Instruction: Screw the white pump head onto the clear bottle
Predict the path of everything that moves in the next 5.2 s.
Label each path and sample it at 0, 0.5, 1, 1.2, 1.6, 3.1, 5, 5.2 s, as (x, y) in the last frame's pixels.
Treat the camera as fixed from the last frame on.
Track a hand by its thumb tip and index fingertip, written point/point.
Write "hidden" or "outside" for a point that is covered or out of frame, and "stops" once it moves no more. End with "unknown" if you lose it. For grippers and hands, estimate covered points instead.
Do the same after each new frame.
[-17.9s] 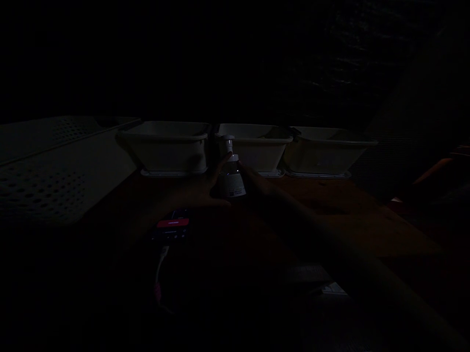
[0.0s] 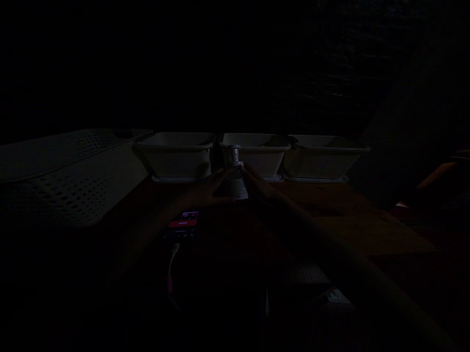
white pump head: (236, 156) (236, 157) (235, 157) (235, 158) (236, 161) (234, 162) (227, 159) (225, 160)
left hand: (234, 202)/(237, 166) (234, 202)/(240, 167) (235, 203)/(238, 167) (235, 206)/(237, 164) (232, 202)/(239, 167) (228, 177)/(232, 151) (230, 178)/(229, 167) (230, 177)/(228, 166)

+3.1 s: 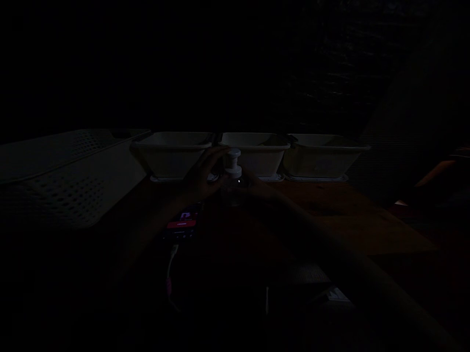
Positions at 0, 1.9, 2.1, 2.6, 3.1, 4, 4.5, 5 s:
left hand: (228, 176)/(232, 150) (230, 178)/(229, 167) (230, 177)/(228, 166) (230, 177)/(230, 168) (231, 175)/(229, 167) (230, 176)/(229, 169) (229, 177)/(229, 174) (232, 184)/(233, 169)
right hand: (228, 191)/(227, 168) (228, 199)/(228, 168) (227, 202)/(225, 168) unknown

